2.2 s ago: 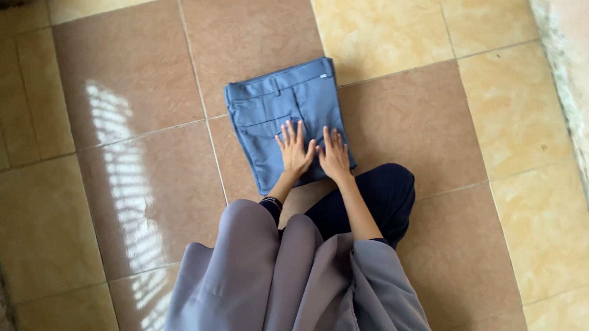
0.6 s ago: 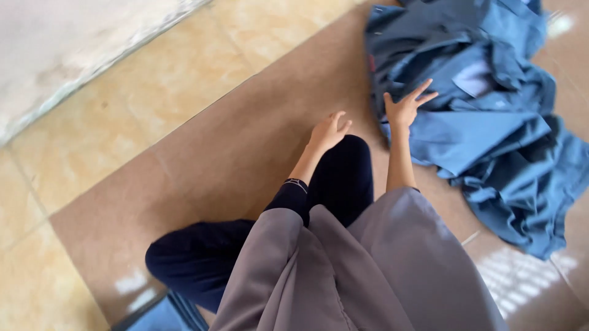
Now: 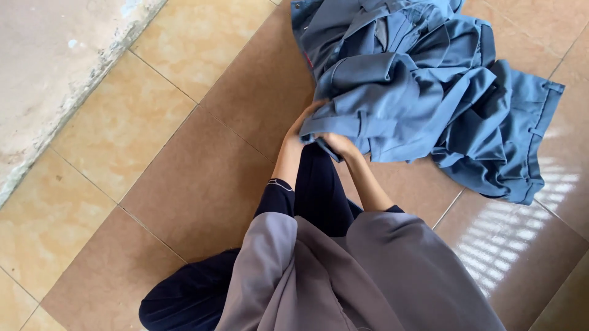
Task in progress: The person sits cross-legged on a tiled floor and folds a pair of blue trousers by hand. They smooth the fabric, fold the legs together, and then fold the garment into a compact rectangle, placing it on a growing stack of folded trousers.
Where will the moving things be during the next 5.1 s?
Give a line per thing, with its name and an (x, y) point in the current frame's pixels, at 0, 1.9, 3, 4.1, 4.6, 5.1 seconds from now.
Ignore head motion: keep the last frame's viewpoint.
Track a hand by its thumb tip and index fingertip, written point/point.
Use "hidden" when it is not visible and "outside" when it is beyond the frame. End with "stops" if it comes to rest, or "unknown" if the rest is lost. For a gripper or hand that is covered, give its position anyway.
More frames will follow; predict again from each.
blue trousers: (387, 106) (189, 169) (189, 166) (188, 181) (183, 182) (188, 180)
left hand: (324, 89)/(327, 94) (161, 206)/(151, 218) (123, 244)/(127, 243) (174, 210)/(164, 212) (198, 207)/(174, 204) (206, 216)/(188, 208)
right hand: (313, 131)/(317, 136) (188, 200)/(185, 177) (236, 125)/(225, 122) (233, 160)/(209, 138) (212, 157)/(185, 149) (224, 169)/(215, 156)

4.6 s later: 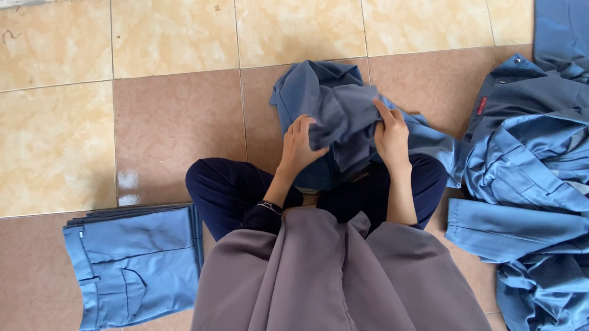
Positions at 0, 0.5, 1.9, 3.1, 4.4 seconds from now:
left hand: (324, 144)/(314, 125) (309, 154)/(305, 136) (303, 138)/(301, 144) (332, 157)/(328, 135) (312, 155)/(309, 126)
right hand: (384, 121)/(376, 98) (379, 139)/(389, 124) (325, 142)/(328, 133) (344, 139)/(342, 119) (322, 149)/(331, 117)

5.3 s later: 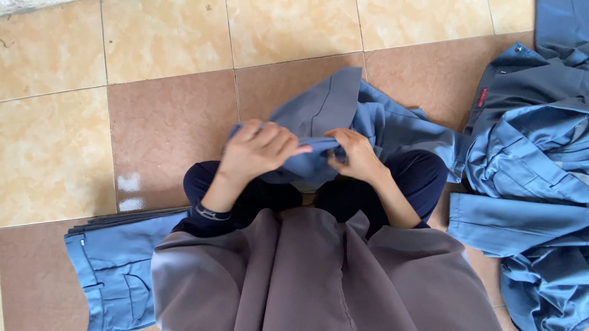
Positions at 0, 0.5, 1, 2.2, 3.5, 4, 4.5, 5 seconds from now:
blue trousers: (327, 120) (273, 116) (288, 9) (265, 98) (254, 100) (261, 99) (255, 102) (238, 104)
left hand: (306, 145)/(281, 143) (183, 88)/(134, 88) (25, 34)/(28, 26) (197, 135)/(191, 127) (239, 142)/(231, 116) (232, 137)/(230, 120) (242, 144)/(232, 120) (221, 143)/(207, 127)
right hand: (330, 151)/(324, 136) (390, 104)/(386, 96) unknown

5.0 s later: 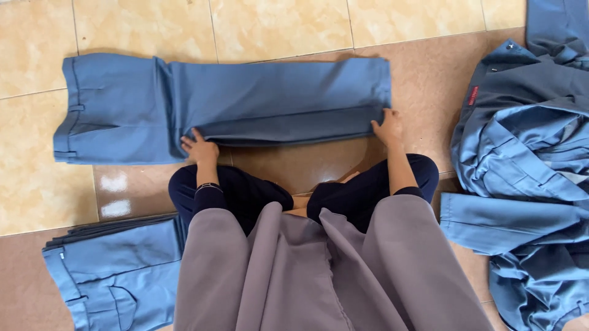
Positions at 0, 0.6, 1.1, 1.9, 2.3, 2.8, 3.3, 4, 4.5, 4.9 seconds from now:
blue trousers: (225, 104) (219, 107) (222, 108) (236, 106) (219, 108) (211, 108) (227, 107) (234, 110) (227, 111) (250, 107)
left hand: (209, 145)/(193, 129) (235, 155)/(219, 125) (233, 154)/(225, 126) (284, 142)/(281, 131) (327, 115)/(323, 118) (284, 122)/(281, 119) (296, 126)/(289, 120) (253, 134)/(248, 128) (238, 142)/(229, 127) (271, 138)/(261, 123)
right hand: (372, 122)/(385, 110) (373, 108)/(380, 104) (375, 119)/(391, 116) (386, 106)/(395, 103) (325, 133)/(326, 124) (334, 119)/(343, 114) (352, 111)/(359, 111) (343, 119)/(353, 113) (334, 123)/(340, 118) (359, 104)/(359, 103)

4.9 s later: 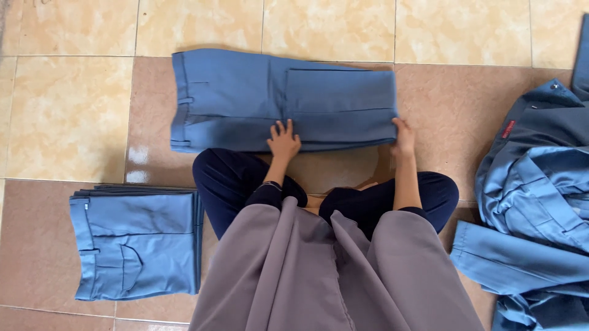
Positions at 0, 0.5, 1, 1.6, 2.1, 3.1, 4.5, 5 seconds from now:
blue trousers: (283, 103) (315, 103) (303, 102) (294, 103) (335, 107) (321, 106) (322, 104) (321, 109)
left hand: (297, 136)/(291, 121) (351, 128)/(345, 125) (329, 116)/(327, 114) (283, 120)/(278, 116) (324, 129)/(321, 121) (269, 129)/(266, 124) (286, 149)/(274, 140) (313, 132)/(312, 112)
right hand: (392, 118)/(392, 117) (394, 120)/(398, 115) (359, 128)/(361, 125) (348, 134)/(356, 129) (394, 136)/(402, 133) (359, 118)/(368, 119) (336, 157)/(322, 143) (314, 127)/(323, 109)

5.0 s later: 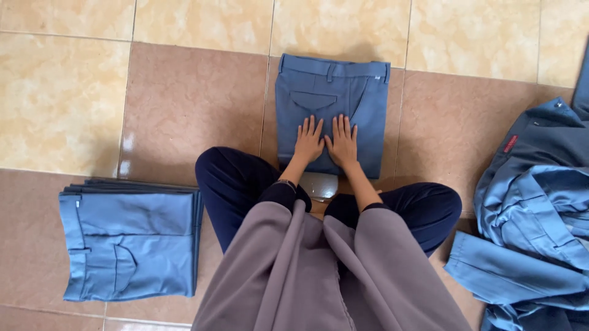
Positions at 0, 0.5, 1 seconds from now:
left hand: (322, 139)/(323, 118) (281, 121)/(259, 107) (312, 130)/(293, 129)
right hand: (324, 134)/(334, 116) (370, 133)/(391, 125) (357, 132)/(371, 133)

